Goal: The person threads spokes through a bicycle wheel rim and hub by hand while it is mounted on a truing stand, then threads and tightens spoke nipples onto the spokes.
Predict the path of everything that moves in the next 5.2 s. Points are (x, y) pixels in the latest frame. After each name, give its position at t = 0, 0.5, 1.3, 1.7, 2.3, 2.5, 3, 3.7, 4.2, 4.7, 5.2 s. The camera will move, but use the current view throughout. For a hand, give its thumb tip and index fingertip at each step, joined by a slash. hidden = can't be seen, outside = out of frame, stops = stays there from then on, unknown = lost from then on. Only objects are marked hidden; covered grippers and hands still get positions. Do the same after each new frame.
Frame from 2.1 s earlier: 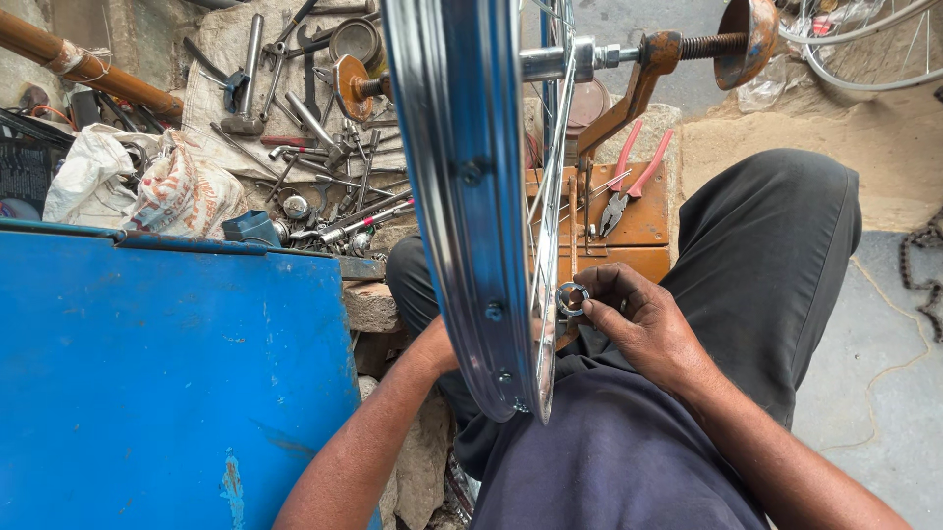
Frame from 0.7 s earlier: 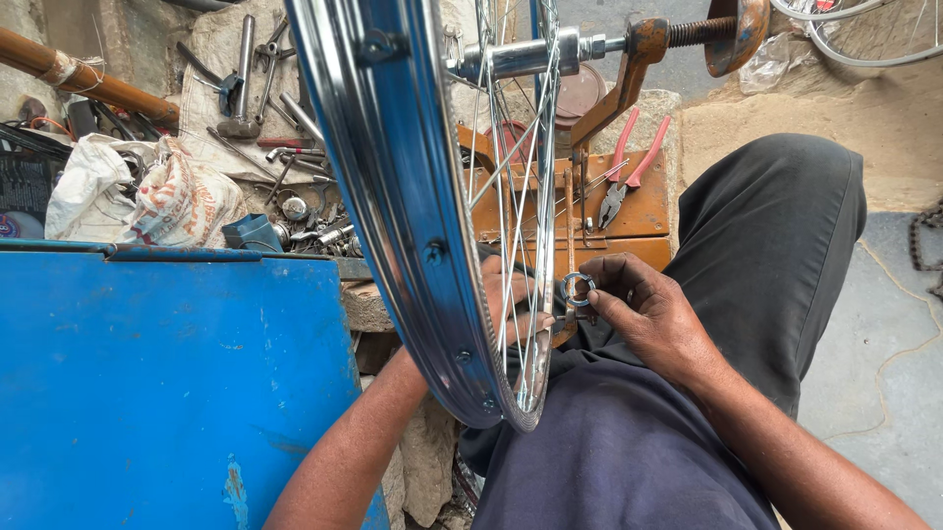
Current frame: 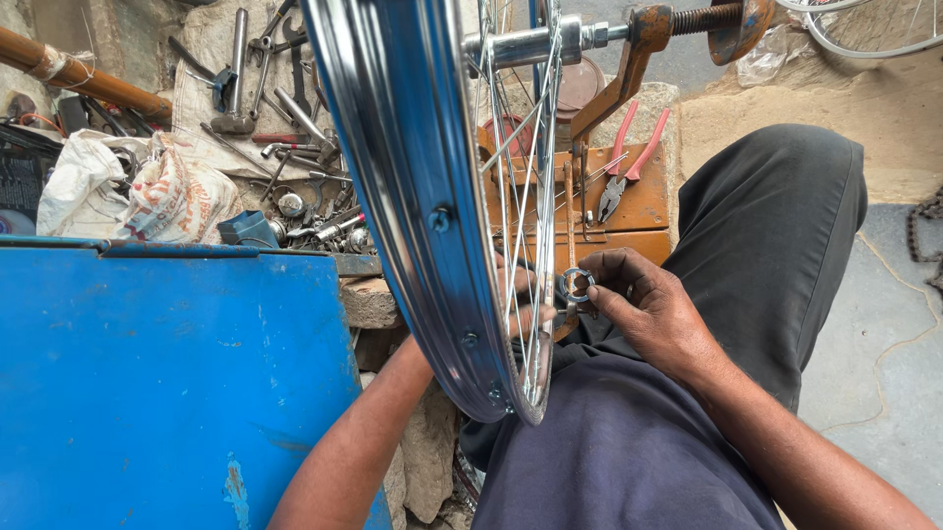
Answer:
chrome spoked bicycle wheel: (449, 180) (460, 180) (472, 185) (475, 187) (486, 117) (499, 115) (483, 110) (536, 143) (514, 161) (490, 170) (464, 178)
round metal spoke wrench: (576, 286) (571, 286) (555, 297) (549, 313) (550, 312) (560, 324) hidden hidden hidden hidden (548, 311)
left hand: (541, 318)/(536, 285) (544, 320)/(544, 283) (538, 320)/(539, 300) (544, 322)/(542, 305) (538, 334)/(537, 294) (546, 335)/(528, 296) (539, 340)/(524, 300) (548, 315)/(520, 283) (542, 321)/(525, 304) (548, 334)/(532, 321) (537, 337)/(535, 328)
right hand: (593, 291)/(586, 270) (589, 295)/(580, 274) (566, 300)/(553, 278) (552, 314)/(548, 294) (567, 313)/(562, 276) (569, 317)/(564, 289) (564, 318)/(554, 294) (555, 313)/(553, 294) (567, 303)/(564, 288) (555, 317)/(554, 304) (552, 301)/(548, 288)

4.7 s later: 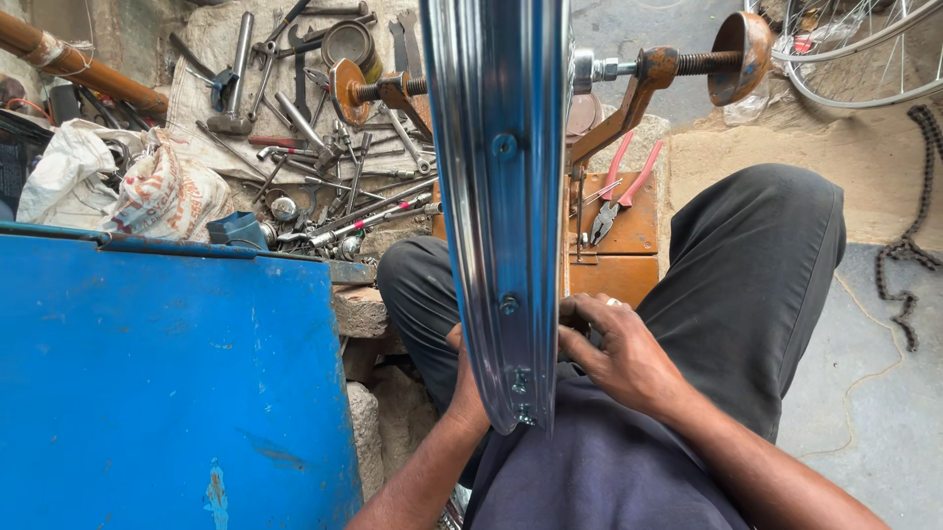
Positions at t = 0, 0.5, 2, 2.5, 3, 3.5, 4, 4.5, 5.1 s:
chrome spoked bicycle wheel: (501, 184) (474, 190) (465, 193) (488, 194) (479, 193) (469, 192) (464, 192) (466, 195) (472, 193)
left hand: (546, 352)/(531, 337) (536, 354)/(533, 344) (532, 360)/(527, 335) (539, 367)/(527, 347) (531, 366)/(527, 354) (536, 338)/(532, 314) (538, 324)/(540, 321) (527, 339)/(531, 330) (534, 337)/(534, 317)
right hand: (559, 335)/(558, 322) (556, 319)/(553, 306) (554, 340)/(549, 303) (558, 341)/(553, 306) (562, 337)/(556, 299) (557, 335)/(552, 296) (555, 330)/(552, 298) (561, 330)/(562, 312) (560, 329)/(561, 316)

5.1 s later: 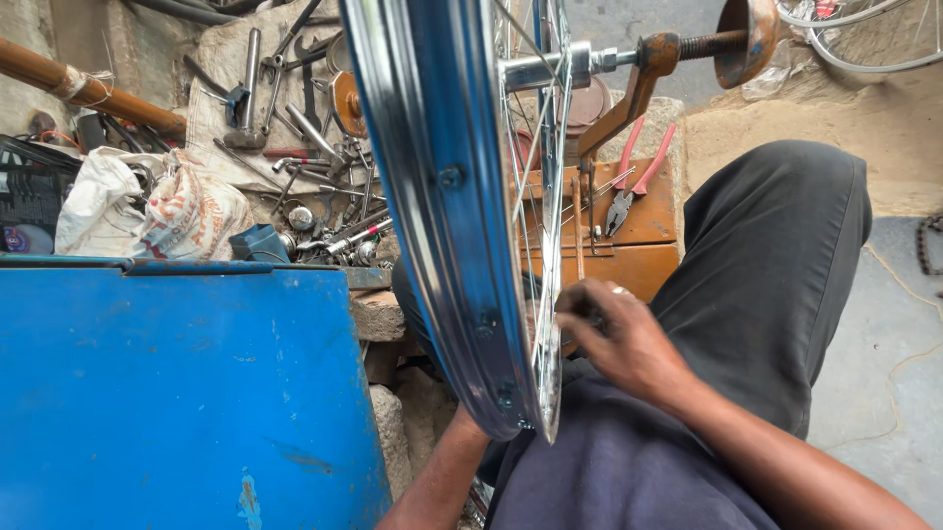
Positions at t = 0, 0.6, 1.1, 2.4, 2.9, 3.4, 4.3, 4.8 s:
chrome spoked bicycle wheel: (466, 191) (474, 185) (474, 186) (504, 182) (492, 188) (479, 190) (493, 189) (482, 192)
round metal spoke wrench: (561, 324) (585, 300) (564, 318) (576, 320) (568, 318) (569, 315) (574, 313) (564, 318)
left hand: (540, 330)/(538, 310) (542, 347)/(539, 327) (545, 315)/(543, 308) (561, 351)/(545, 325) (552, 352)/(547, 334) (548, 350)/(547, 334) (558, 349)/(547, 332) (556, 336)/(550, 319)
right hand: (563, 320)/(563, 308) (593, 298)/(584, 276) (569, 310)/(564, 291) (579, 320)/(570, 281) (581, 322)/(566, 286) (584, 318)/(567, 287) (585, 315)/(570, 287) (578, 329)/(562, 293)

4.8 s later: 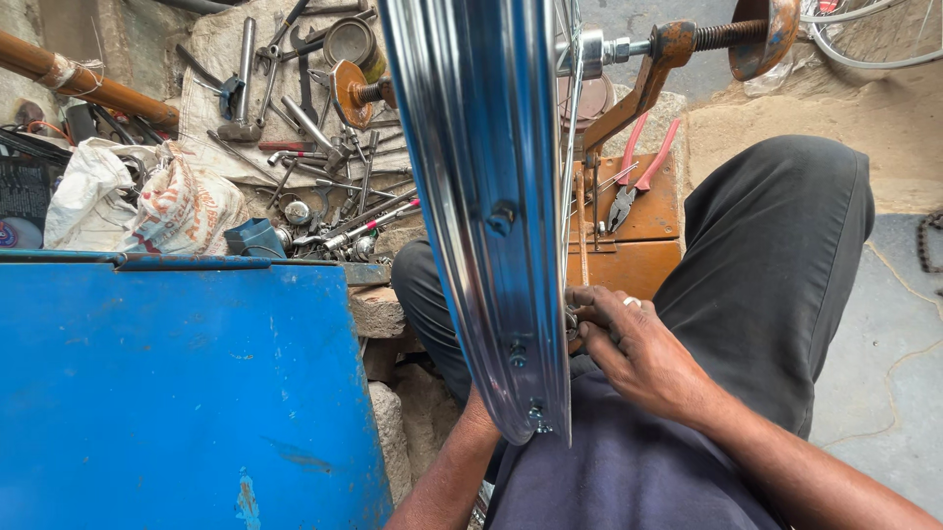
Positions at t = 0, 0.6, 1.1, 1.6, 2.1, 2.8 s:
chrome spoked bicycle wheel: (489, 191) (480, 194) (460, 191) (455, 194) (457, 190) (453, 182)
round metal spoke wrench: (572, 319) (569, 325) (571, 305) (561, 318) (562, 318) (560, 304)
left hand: (562, 337)/(556, 320) (557, 336)/(554, 317) (555, 336)/(552, 317) (548, 330)/(547, 313) (551, 333)/(548, 317) (543, 320)/(540, 306)
right hand: (586, 331)/(570, 294) (580, 327)/(565, 296) (581, 307)/(574, 283) (563, 325)/(561, 310) (567, 329)/(564, 295) (575, 315)/(560, 275)

